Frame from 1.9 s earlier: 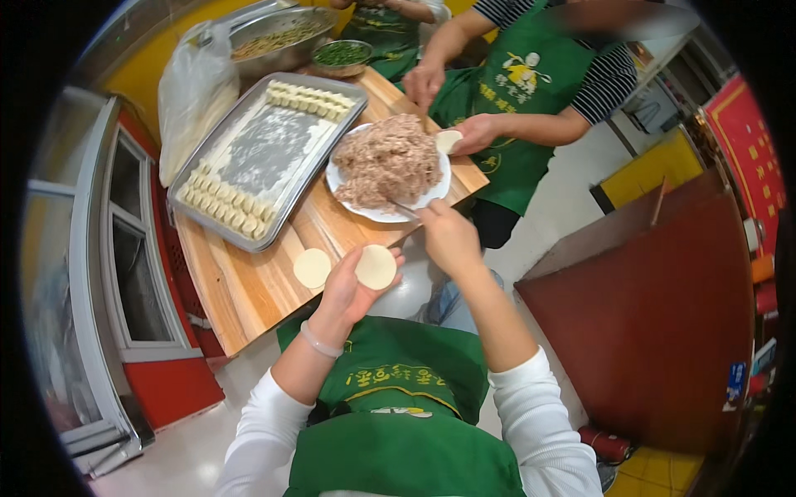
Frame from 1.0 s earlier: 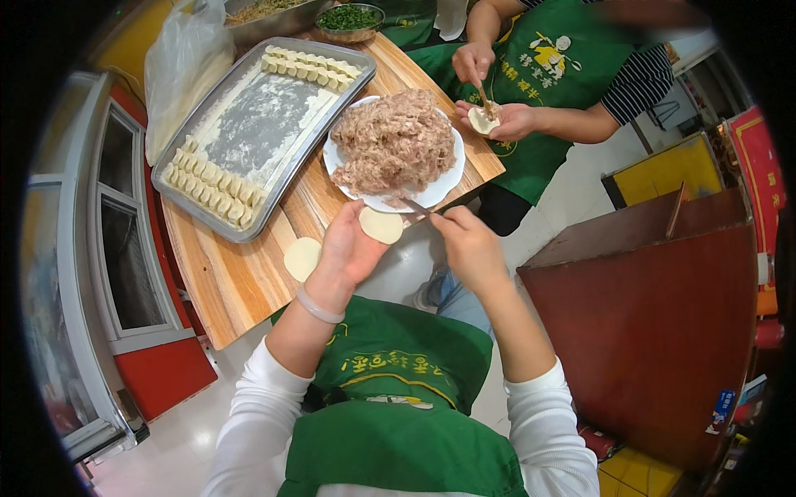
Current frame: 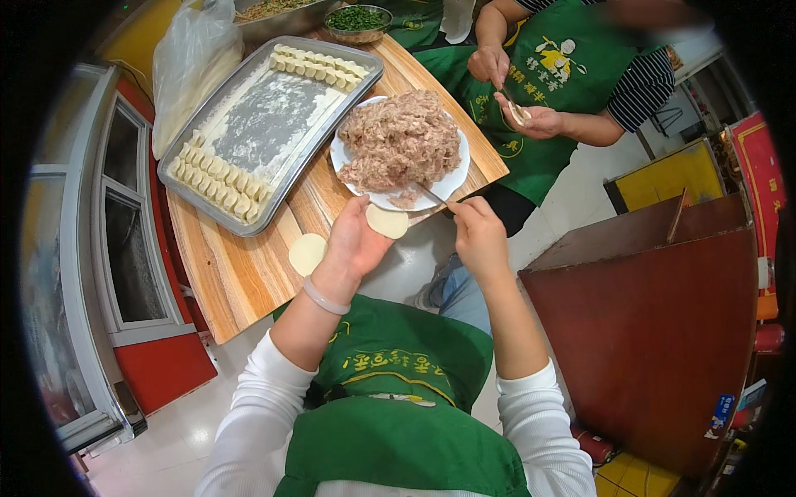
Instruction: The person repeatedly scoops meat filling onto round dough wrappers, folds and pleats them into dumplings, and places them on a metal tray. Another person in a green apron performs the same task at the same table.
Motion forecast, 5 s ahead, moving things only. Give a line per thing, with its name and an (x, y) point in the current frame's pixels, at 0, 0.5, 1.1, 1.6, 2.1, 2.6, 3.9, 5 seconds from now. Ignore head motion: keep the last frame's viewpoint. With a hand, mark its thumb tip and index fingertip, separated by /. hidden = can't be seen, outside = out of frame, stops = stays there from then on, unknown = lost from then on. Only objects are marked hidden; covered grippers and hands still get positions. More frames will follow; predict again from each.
round dough dumpling wrapper: (387, 220) (380, 215) (377, 216) (362, 222) (364, 246) (362, 245) (387, 219) (354, 208)
flat wooden filling spatula: (435, 199) (405, 225) (409, 224) (389, 236) (395, 251) (396, 250) (422, 221) (384, 218)
left hand: (370, 193)/(399, 184) (360, 188)/(391, 179) (352, 187)/(386, 181) (337, 201)/(372, 196) (331, 220)/(375, 221) (334, 220)/(377, 222) (363, 200)/(390, 191) (331, 181)/(368, 182)
right hand: (456, 218)/(450, 205) (443, 248)/(432, 235) (443, 236)/(432, 224) (425, 264)/(417, 245) (430, 255)/(423, 250) (430, 255)/(423, 254) (454, 232)/(452, 222) (414, 243)/(407, 230)

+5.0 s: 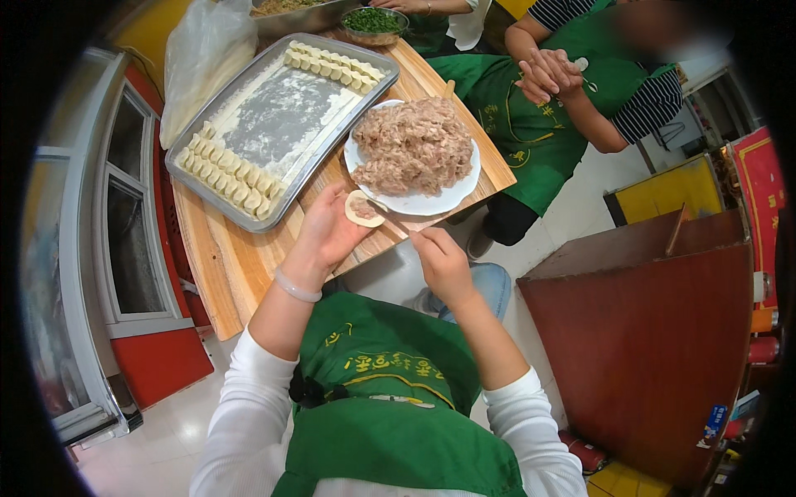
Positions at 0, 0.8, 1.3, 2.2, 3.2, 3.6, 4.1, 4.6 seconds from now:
round dough dumpling wrapper: (364, 209) (343, 230) (381, 257) (394, 270) (399, 272) (398, 264) (409, 265) (411, 277)
flat wooden filling spatula: (396, 221) (418, 237) (433, 219) stops
left hand: (343, 181)/(379, 184) (318, 212)/(353, 210) (366, 232)/(396, 237) (396, 269)/(411, 255) (391, 255)/(418, 264) (386, 245)/(410, 259) (395, 249)/(417, 256) (398, 254)/(418, 259)
right hand: (422, 247)/(416, 234) (440, 241)/(436, 236) (408, 280)/(404, 268) (412, 267)/(406, 260) (412, 267)/(413, 257) (411, 258)/(410, 251) (421, 249)/(393, 240) (409, 257)/(379, 247)

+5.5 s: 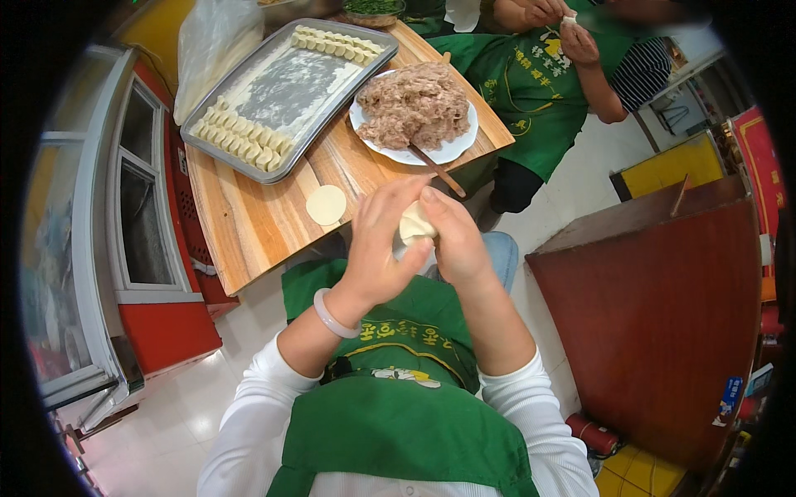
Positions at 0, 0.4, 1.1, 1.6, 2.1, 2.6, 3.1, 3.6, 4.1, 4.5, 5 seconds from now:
round dough dumpling wrapper: (415, 224) (409, 201) (405, 199) (404, 213) (377, 217) (261, 101) (236, 108) (229, 102) stops
round dough dumpling wrapper: (326, 204) (326, 204) (326, 204) (326, 204) (326, 204) (329, 205) (332, 207) (334, 208) (338, 179) (376, 194) (389, 173)
flat wooden filling spatula: (438, 171) (438, 171) (438, 171) (438, 171) (438, 171) hidden hidden hidden (426, 160) (429, 149) (422, 162)
left hand: (428, 232)/(420, 192) (394, 197)/(412, 212) (390, 195)/(391, 210) (397, 207)/(398, 197) (378, 222)/(391, 200) (354, 214)/(335, 178) (350, 212)/(332, 187) (334, 206)/(325, 190) (320, 174)/(332, 166) (355, 175)/(384, 172) (373, 148)/(400, 142)
right hand: (430, 186)/(398, 196) (433, 189)/(422, 180) (422, 195)/(415, 189) (409, 207)/(409, 204) (380, 208)/(384, 206) (272, 99)/(277, 98) (240, 104)/(245, 100) (257, 78)/(252, 78) (442, 185)/(439, 164) (447, 166)/(436, 155) (452, 179)/(437, 167)

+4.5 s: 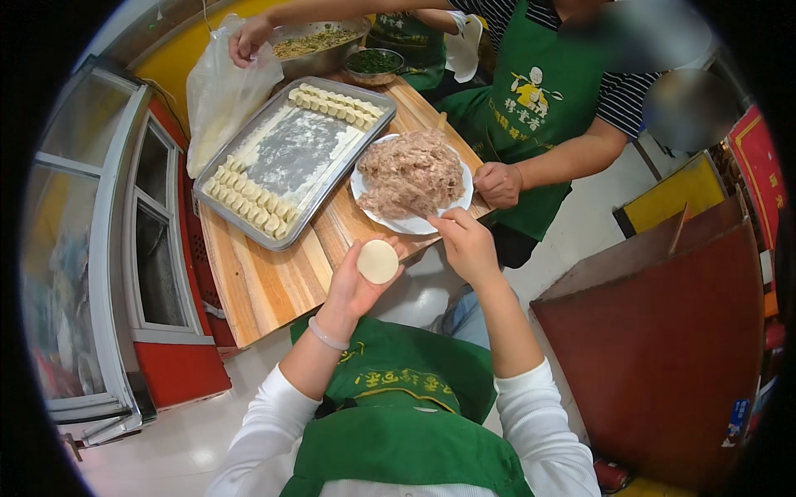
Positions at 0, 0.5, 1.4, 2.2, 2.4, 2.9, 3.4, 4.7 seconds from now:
round dough dumpling wrapper: (377, 261) (389, 242) (383, 236) (374, 255) (364, 258) (362, 256) (381, 263) (385, 276)
flat wooden filling spatula: (425, 217) (419, 229) (400, 239) (392, 264) (399, 260) (410, 263) (419, 239) (419, 239)
left hand: (358, 240)/(385, 238) (374, 215)/(400, 209) (361, 211)/(391, 205) (349, 238)/(382, 234) (345, 241)/(376, 237) (341, 238)/(373, 235) (366, 244)/(396, 245) (372, 263)/(401, 262)
right hand: (444, 232)/(433, 222) (449, 244)/(434, 234) (433, 257)/(421, 246) (422, 271)/(417, 268) (428, 269)/(422, 267) (440, 263)/(433, 261) (410, 280)/(402, 267) (391, 266)/(388, 264)

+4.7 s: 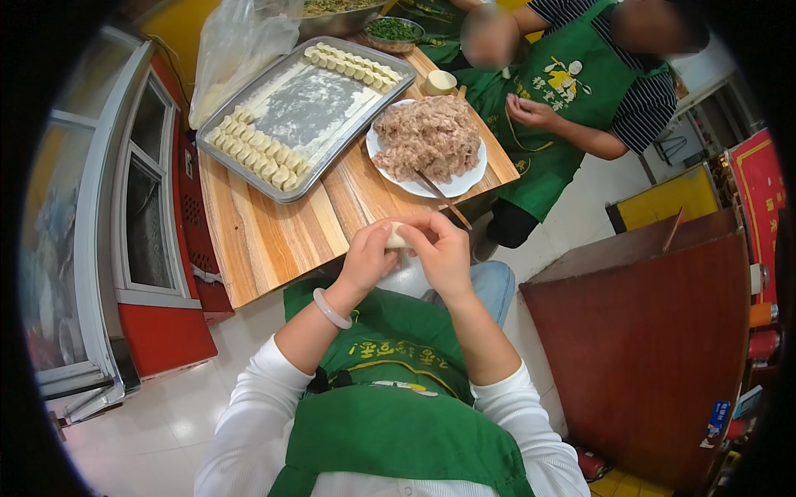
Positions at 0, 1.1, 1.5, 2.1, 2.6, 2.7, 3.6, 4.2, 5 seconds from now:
round dough dumpling wrapper: (398, 236) (416, 233) (412, 239) (418, 249) (421, 259) (420, 237) (408, 219) (406, 236) (400, 247)
left hand: (385, 222)/(412, 224) (397, 217)/(421, 224) (398, 220)/(416, 223) (407, 229)/(424, 235) (421, 242)/(432, 235) (429, 250)/(435, 223) (392, 225)/(400, 234) (403, 221)/(398, 239) (405, 258)/(414, 239)
right hand: (406, 226)/(401, 225) (436, 213)/(419, 215) (418, 222)/(396, 212) (416, 224)/(393, 220) (431, 229)/(401, 230) (441, 216)/(405, 219) (427, 220)/(422, 215) (418, 232)/(414, 229) (407, 240)/(406, 242)

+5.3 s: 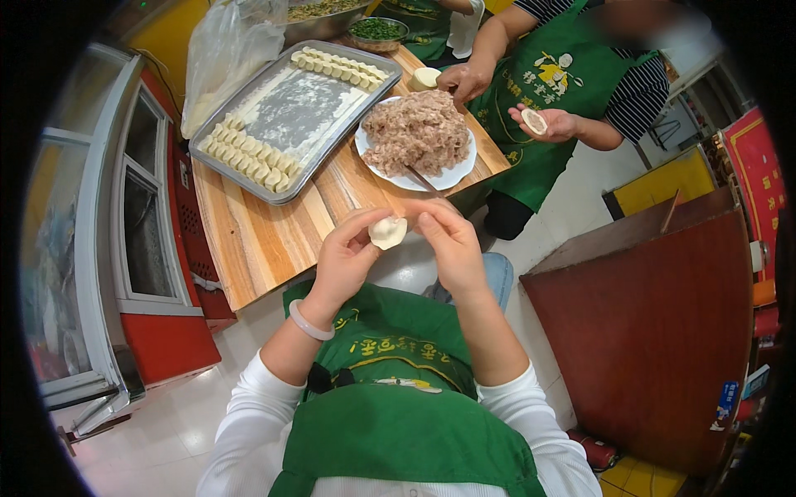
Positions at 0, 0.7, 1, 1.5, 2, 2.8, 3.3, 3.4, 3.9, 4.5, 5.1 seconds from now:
round dough dumpling wrapper: (388, 232) (387, 236) (384, 232) (359, 219) (290, 218) (246, 125) stops
left hand: (388, 243)/(391, 212) (384, 251)/(385, 221) (380, 242)/(378, 237) (364, 225)/(366, 217) (327, 228)/(319, 207) (207, 182)/(201, 175) (213, 170)/(203, 160) (213, 170)/(203, 161) (214, 172)/(203, 160) (210, 156)/(201, 149) (215, 165)/(200, 152)
right hand: (413, 219)/(405, 206) (410, 226)/(406, 218) (400, 236)/(397, 222) (385, 215)/(382, 215) (302, 218)/(306, 212) (261, 122)/(267, 120) (260, 125)/(259, 124) (262, 125)/(258, 124) (246, 118)/(243, 113) (245, 96)/(244, 88) (237, 77)/(254, 64)

